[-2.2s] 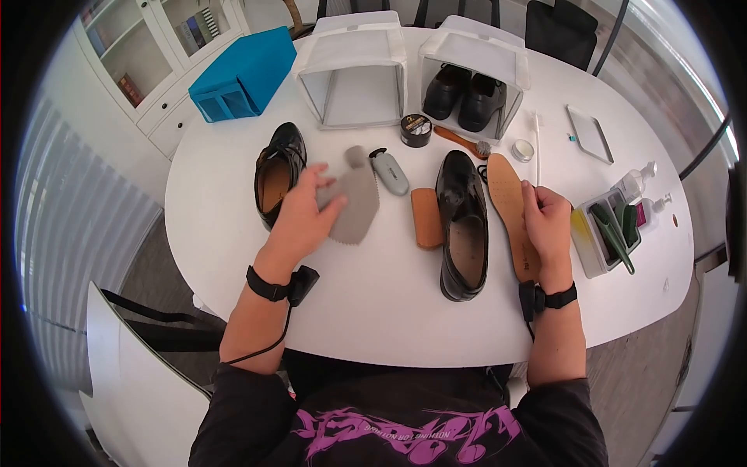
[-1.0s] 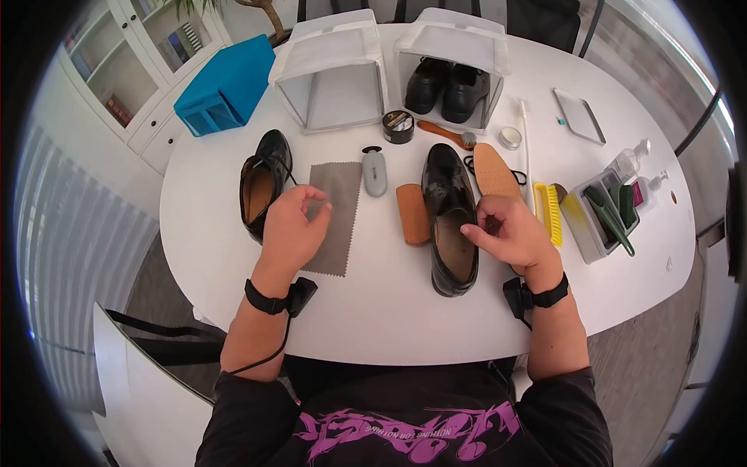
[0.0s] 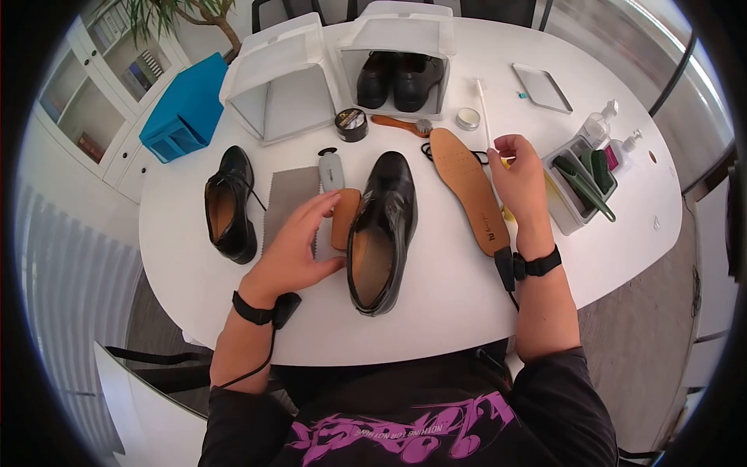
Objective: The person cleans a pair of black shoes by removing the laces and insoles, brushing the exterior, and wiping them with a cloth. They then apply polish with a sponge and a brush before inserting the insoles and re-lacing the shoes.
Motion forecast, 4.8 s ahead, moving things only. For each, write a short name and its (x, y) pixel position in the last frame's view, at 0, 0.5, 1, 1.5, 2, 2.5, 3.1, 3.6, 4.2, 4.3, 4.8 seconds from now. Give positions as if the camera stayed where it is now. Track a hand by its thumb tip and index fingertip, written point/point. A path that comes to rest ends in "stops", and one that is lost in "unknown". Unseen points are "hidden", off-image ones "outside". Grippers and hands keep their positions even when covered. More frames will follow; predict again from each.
green oval scrub brush: (600, 168) (600, 168) (600, 168) (600, 168) (592, 163) (597, 166) (605, 119) (502, 102) (475, 101) (481, 93) (430, 138)
wooden block shoe brush: (344, 218) (313, 224) (323, 198) (344, 193) (326, 211) stops
left hand: (338, 257)/(341, 196) (331, 241)/(333, 200) (320, 222)/(324, 188) (320, 217)/(319, 187) (319, 231)/(314, 194) (315, 222)/(311, 196) (310, 217)/(308, 196) (308, 216)/(307, 198) (296, 209)/(296, 198) (294, 210)/(295, 197) (349, 282)/(357, 252)
right hand: (495, 150)/(500, 145) (477, 153)/(482, 148) (509, 149)/(516, 145) (495, 148)/(503, 133) (580, 161)/(599, 157) (586, 157)/(604, 155) (621, 103)/(616, 105) (500, 106)/(521, 103) (471, 114)/(491, 103) (478, 105)/(501, 97) (452, 144)/(449, 145)

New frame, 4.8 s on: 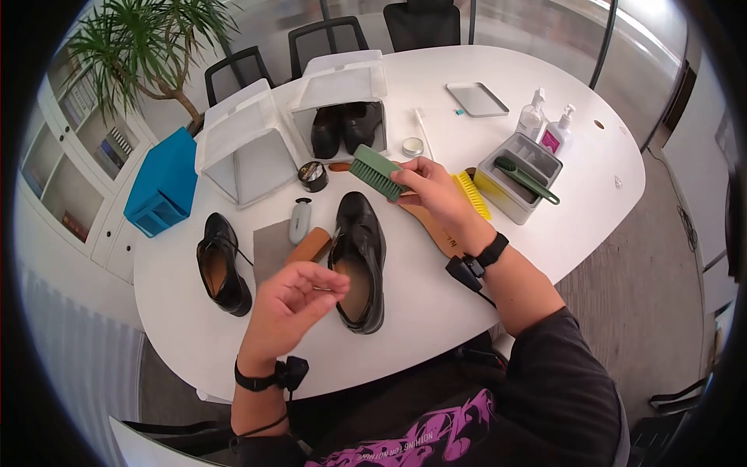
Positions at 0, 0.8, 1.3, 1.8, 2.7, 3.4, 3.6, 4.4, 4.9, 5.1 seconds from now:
black leather shoe without laces: (358, 257) (359, 247) (354, 252) (355, 248) (330, 219) (328, 221) (347, 228) (345, 228) (348, 239) (365, 259)
green oval scrub brush: (377, 172) (387, 199) (377, 189) (386, 182) (369, 212) (367, 283) (386, 211) (382, 214) (396, 198) (414, 169)
left hand: (333, 300)/(335, 275) (372, 273)/(367, 262) (315, 221)/(365, 238) (321, 242)/(360, 237) (299, 241)/(333, 219) (295, 234)/(329, 215) (309, 246)/(349, 230) (322, 250)/(349, 263) (333, 257)/(338, 287) (345, 270)/(341, 300)
right hand: (396, 172)/(396, 174) (387, 214)/(391, 188) (376, 213)/(375, 181) (382, 206)/(392, 172) (370, 223)/(371, 192) (378, 289)/(358, 266) (377, 224)/(388, 185) (372, 245)/(377, 203) (387, 215)/(396, 170) (404, 183)/(417, 147)

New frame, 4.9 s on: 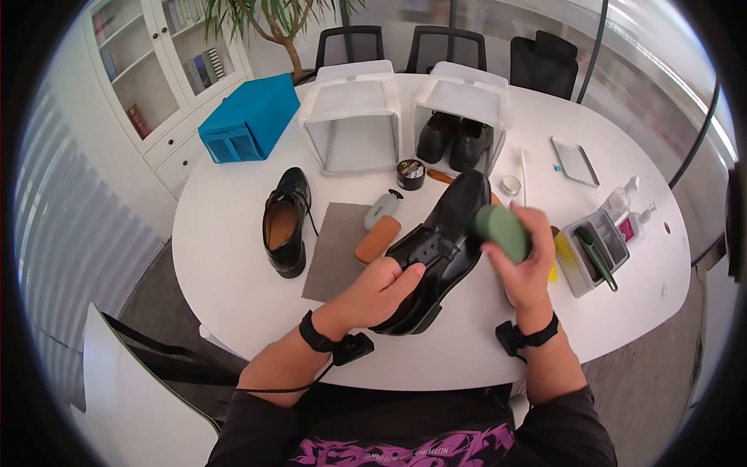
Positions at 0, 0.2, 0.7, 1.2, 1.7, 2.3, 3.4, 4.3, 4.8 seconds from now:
black leather shoe without laces: (438, 251) (447, 276) (443, 292) (439, 263) (418, 252) (394, 235) (424, 256) (407, 211) (435, 237)
green oval scrub brush: (502, 232) (525, 212) (515, 215) (477, 267) (461, 275) (441, 286) (461, 284) (496, 237) (483, 243)
left hand: (421, 263)/(410, 293) (427, 279)/(407, 306) (422, 286)/(412, 307) (385, 264)/(419, 252) (373, 239)/(413, 237) (360, 232)/(401, 218) (385, 227)/(420, 233) (367, 219)/(403, 208) (409, 258)/(440, 256)
right hand: (484, 244)/(511, 206) (511, 221)/(534, 192) (501, 227)/(518, 199) (486, 234)/(453, 227) (468, 258)/(438, 253) (451, 292)/(427, 282) (456, 263)/(444, 267) (479, 253)/(505, 205) (459, 266)/(479, 221)

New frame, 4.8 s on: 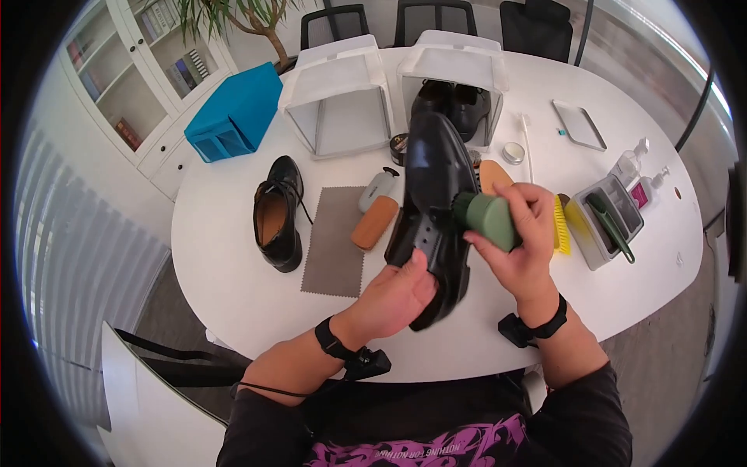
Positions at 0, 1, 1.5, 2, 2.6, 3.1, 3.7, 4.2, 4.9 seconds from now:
black leather shoe without laces: (434, 216) (437, 231) (439, 226) (417, 202) (401, 179) (353, 181) (434, 179) (445, 214) (425, 234)
green oval scrub brush: (488, 219) (477, 247) (453, 285) (437, 301) (454, 262) (430, 280) (450, 263) (466, 265) (504, 209)
left hand: (407, 243)/(442, 236) (415, 249)/(429, 289) (411, 231)/(430, 276) (390, 219)/(423, 248) (372, 213)/(414, 206) (303, 196)/(334, 170) (393, 241)/(416, 225) (439, 267)/(452, 247) (425, 300)/(444, 264)
right hand: (464, 247)/(481, 196) (458, 268)/(464, 214) (441, 303)/(434, 256) (433, 314)/(416, 283) (429, 288)/(427, 245) (431, 292)/(413, 271) (435, 283)/(440, 239) (451, 292)/(455, 244) (479, 238)/(499, 179)

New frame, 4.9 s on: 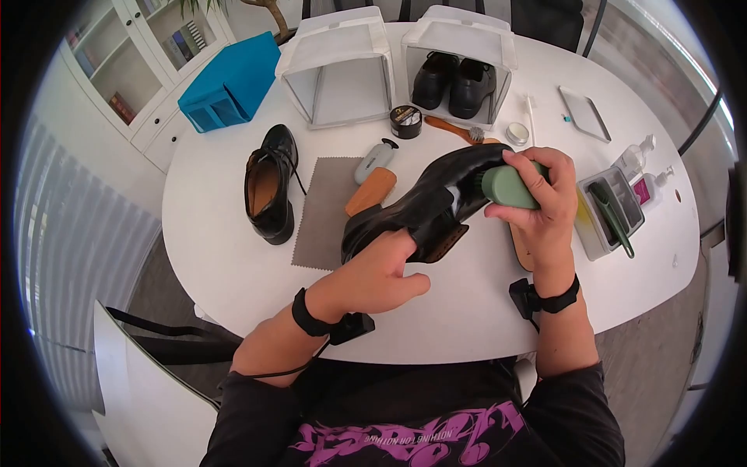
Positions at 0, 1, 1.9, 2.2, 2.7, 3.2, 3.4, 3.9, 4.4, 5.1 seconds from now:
black leather shoe without laces: (425, 208) (422, 204) (404, 248) (477, 208) (437, 215) (463, 197) (471, 201) (475, 216) (424, 188) (413, 179)
green oval scrub brush: (510, 187) (511, 174) (448, 224) (403, 246) (526, 162) (561, 154) (575, 161) (583, 174) (479, 218) (434, 263)
left hand: (422, 278)/(443, 242) (422, 278)/(446, 233) (458, 286)/(443, 295) (451, 289)/(453, 283) (450, 236)/(437, 263) (389, 183)/(433, 182) (387, 189)/(441, 185) (374, 183)/(454, 189) (374, 179)/(421, 172) (373, 174)/(422, 170)
right hand: (482, 215)/(506, 155) (474, 201)/(504, 146) (442, 257)/(435, 206) (413, 273)/(392, 231) (513, 182)/(518, 141) (541, 160)/(579, 131) (554, 168)/(602, 146) (576, 189)/(616, 156) (465, 233)/(478, 187) (433, 279)/(423, 248)

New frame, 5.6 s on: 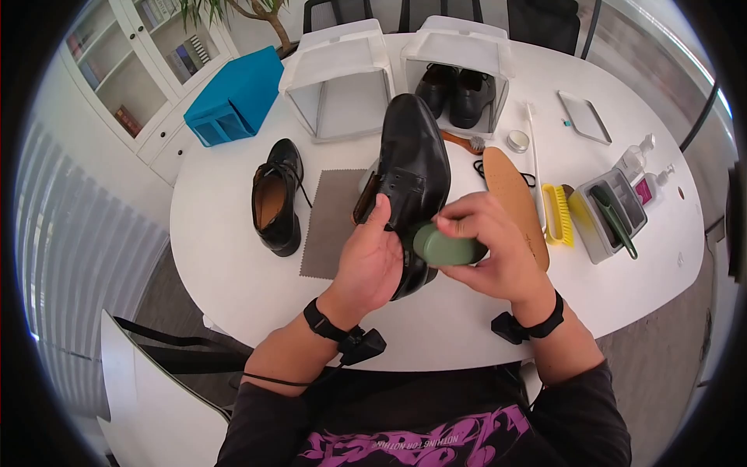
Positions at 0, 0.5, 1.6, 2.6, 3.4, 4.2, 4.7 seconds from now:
black leather shoe without laces: (409, 189) (402, 187) (389, 188) (372, 185) (438, 224) (444, 248) (439, 235)
green oval scrub brush: (446, 245) (431, 280) (440, 237) (467, 252) (562, 149) (553, 159) (558, 163)
left hand: (376, 190)/(422, 183) (364, 187)/(405, 178) (338, 188)/(380, 173) (331, 186)/(374, 163) (385, 203)/(434, 188) (393, 203)/(460, 216) (382, 210)/(460, 231)
right hand: (439, 272)/(435, 246) (437, 287)/(425, 262) (453, 211)/(418, 206) (454, 227)/(435, 228) (549, 153)/(577, 128) (541, 157)/(567, 139) (447, 257)/(475, 246)

